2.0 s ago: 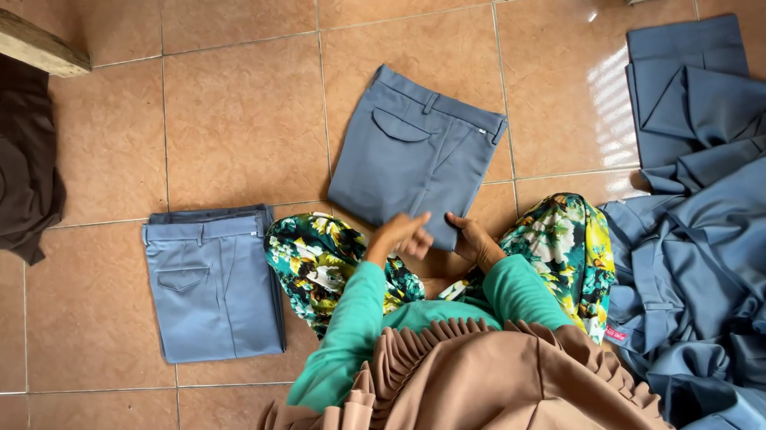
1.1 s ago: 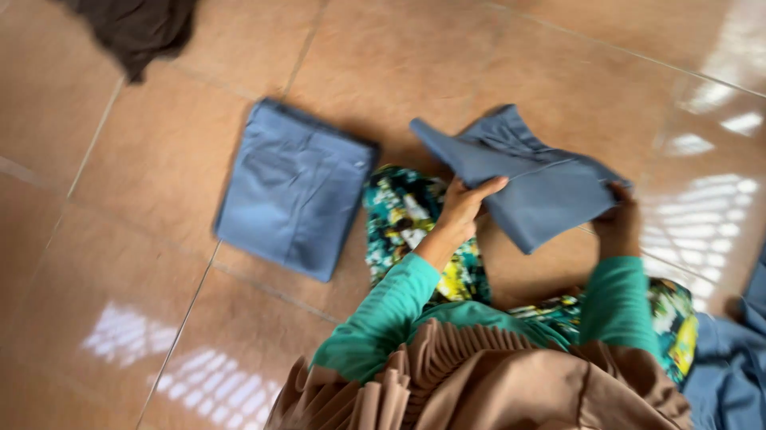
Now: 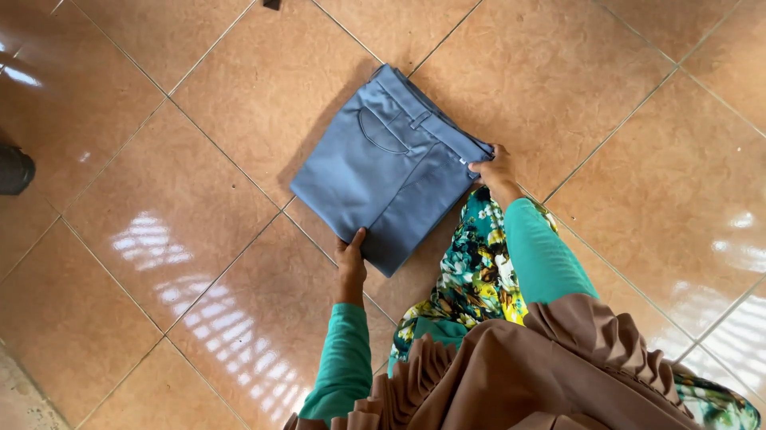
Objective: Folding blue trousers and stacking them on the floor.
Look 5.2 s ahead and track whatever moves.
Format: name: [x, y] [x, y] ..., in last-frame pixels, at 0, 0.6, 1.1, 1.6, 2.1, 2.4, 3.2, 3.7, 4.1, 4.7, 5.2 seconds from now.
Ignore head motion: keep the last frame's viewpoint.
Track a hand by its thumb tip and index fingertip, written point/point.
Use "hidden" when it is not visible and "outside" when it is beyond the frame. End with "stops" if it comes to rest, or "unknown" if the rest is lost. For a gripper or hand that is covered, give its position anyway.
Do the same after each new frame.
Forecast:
blue trousers with curved back pocket: [389, 167] [408, 179] stops
left hand: [364, 229]/[342, 224] [424, 204]/[408, 175] [484, 193]/[471, 163] [597, 229]/[597, 199] [666, 288]/[677, 257] [758, 376]/outside outside outside outside outside outside
right hand: [467, 163]/[489, 144] [459, 185]/[461, 153] [496, 190]/[509, 157] [593, 243]/[624, 215] [676, 300]/[724, 292] [753, 381]/outside outside outside outside outside outside

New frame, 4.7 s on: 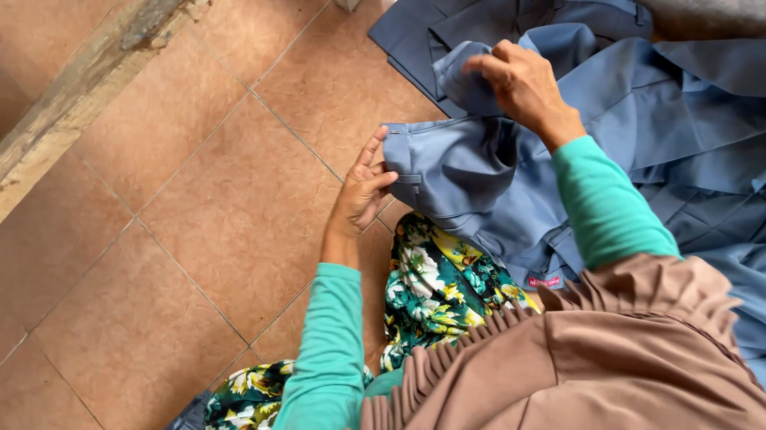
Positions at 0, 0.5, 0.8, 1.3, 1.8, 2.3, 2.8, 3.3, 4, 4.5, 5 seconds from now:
blue trousers with flap back pocket: [515, 149] [506, 153] [518, 150] [535, 149] [435, 67] [367, 185] [295, 241] [257, 287] [261, 295] [276, 287] [274, 282]
left hand: [396, 180]/[385, 129] [372, 209]/[356, 173] [423, 202]/[431, 144] [413, 191]/[401, 177] [230, 131]/[227, 111] [270, 309]/[279, 299] [264, 320]/[284, 337] [202, 334]/[224, 318] [196, 401]/[217, 389] [264, 342]/[258, 361] [263, 343]/[263, 360]
right hand: [482, 66]/[469, 67] [434, 206]/[440, 200] [441, 198]/[449, 196] [482, 176]/[492, 159] unknown

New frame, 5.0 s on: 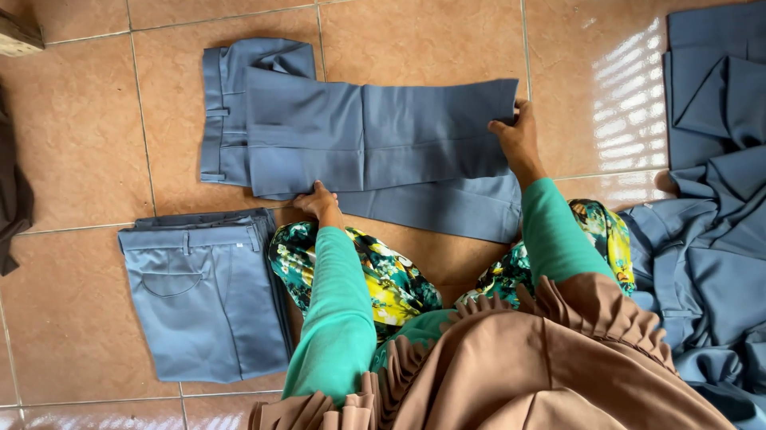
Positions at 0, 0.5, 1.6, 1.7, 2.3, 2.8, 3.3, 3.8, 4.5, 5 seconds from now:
blue trousers with flap back pocket: [359, 141] [353, 152] [362, 146] [361, 142] [414, 129] [354, 124] [351, 127] [380, 133] [425, 154] [422, 156]
left hand: [313, 183]/[300, 196] [302, 181]/[287, 196] [385, 198]/[375, 175] [389, 192]/[378, 171] [476, 202]/[477, 180] [493, 218]/[495, 213] [392, 170]/[389, 163] [408, 195]/[401, 170] [373, 163]/[399, 161] [365, 196]/[350, 184]
right hand: [490, 123]/[507, 106] [491, 195]/[512, 171] [498, 202]/[514, 195] [504, 197]/[518, 190] [653, 155]/[735, 91] [455, 120]/[477, 54] [497, 172]/[520, 154] [530, 156]/[535, 138] [412, 183]/[415, 152] [452, 212]/[463, 178]

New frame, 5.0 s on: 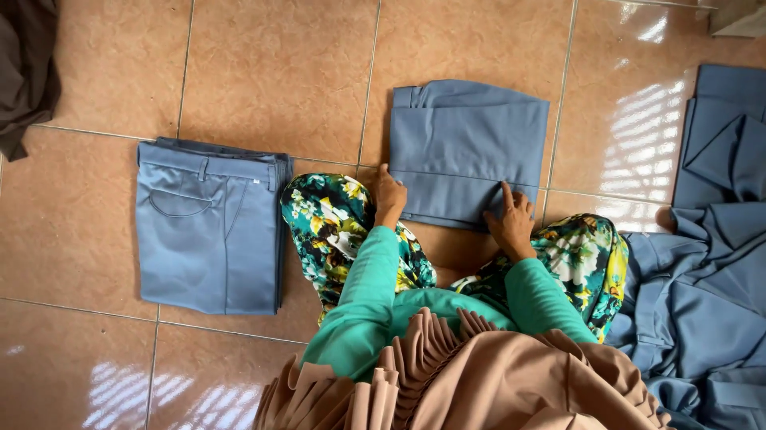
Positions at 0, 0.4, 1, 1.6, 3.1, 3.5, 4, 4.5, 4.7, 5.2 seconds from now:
blue trousers with flap back pocket: [467, 153] [467, 157] [419, 173] [461, 159] [176, 203] [179, 209] [187, 220] stops
left hand: [398, 181]/[385, 166] [416, 186]/[388, 176] [422, 170]/[396, 162] [455, 225]/[445, 244] [179, 267]/[154, 260] [185, 275]/[162, 277] [182, 228]/[140, 218] [243, 196]/[211, 182] [255, 179]/[226, 164] [316, 163]/[297, 145]
right hand: [486, 213]/[504, 182] [476, 236]/[498, 190] [464, 239]/[463, 222] [482, 224]/[481, 217] [242, 154]/[261, 133] [239, 175]/[254, 153] [227, 160]/[209, 132] [254, 192]/[229, 162] [268, 180]/[245, 150] [329, 166]/[326, 133]

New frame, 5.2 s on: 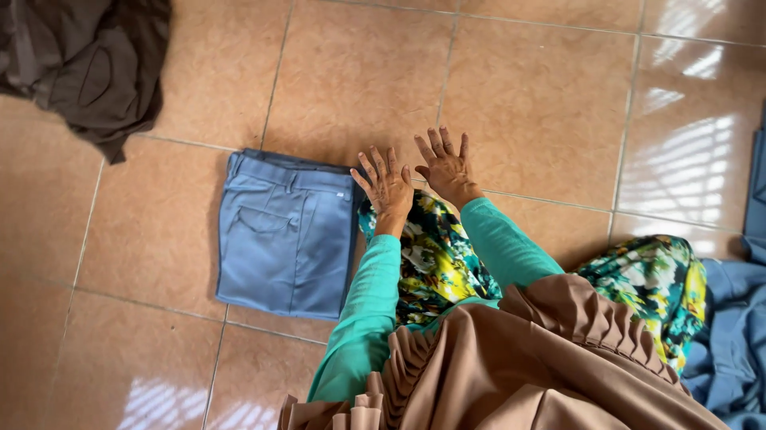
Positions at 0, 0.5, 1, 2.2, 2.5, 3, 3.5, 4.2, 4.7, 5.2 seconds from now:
blue trousers with pleated front: hidden hidden outside outside outside outside outside outside outside [751, 249]
left hand: [406, 165]/[389, 147] [504, 167]/[497, 143] [670, 258]/[689, 234] [672, 265]/[684, 242] [713, 268]/[764, 246] [755, 284]/[763, 276] outside outside outside [502, 175]/[505, 175]
right hand: [418, 169]/[418, 136] [519, 173]/[539, 144] [680, 257]/[716, 252] [721, 308]/[723, 299] outside outside outside outside outside [663, 232]/[653, 227]

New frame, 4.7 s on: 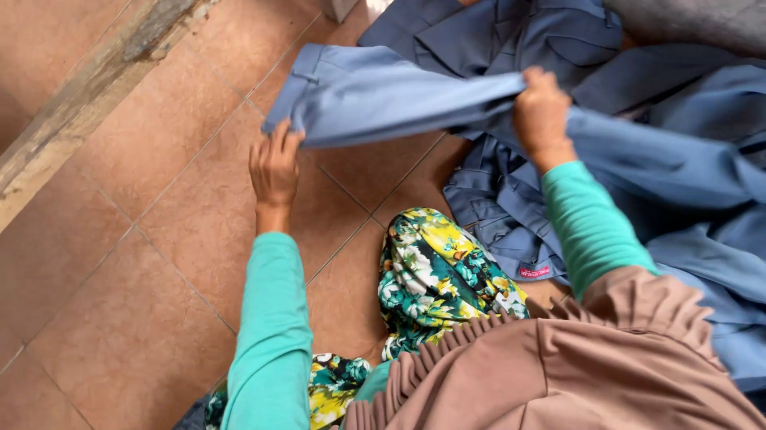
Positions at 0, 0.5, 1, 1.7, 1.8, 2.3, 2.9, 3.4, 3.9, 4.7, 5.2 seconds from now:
blue trousers with pleated front: [491, 107] [388, 198] [290, 254] [252, 275] [215, 287] [178, 332] [193, 326] [117, 359] [199, 330] [225, 319] [233, 313]
left hand: [296, 140]/[299, 136] [276, 291]/[277, 289] [237, 327]/[257, 345] [201, 298]/[225, 283] [175, 305]/[201, 289] [129, 417]/[155, 398] [243, 310]/[268, 307] [105, 331]/[128, 315] [207, 357]/[231, 363] [236, 347]/[247, 364] [250, 340]/[266, 350]
right hand: [531, 91]/[526, 79] [398, 195]/[395, 196] [293, 268]/[298, 266] [379, 238]/[381, 236] [368, 218]/[369, 218] [320, 284]/[307, 284] [316, 287]/[305, 283] [309, 226]/[300, 224] [382, 263]/[361, 254] [367, 240]/[379, 229] [369, 234]/[376, 219]

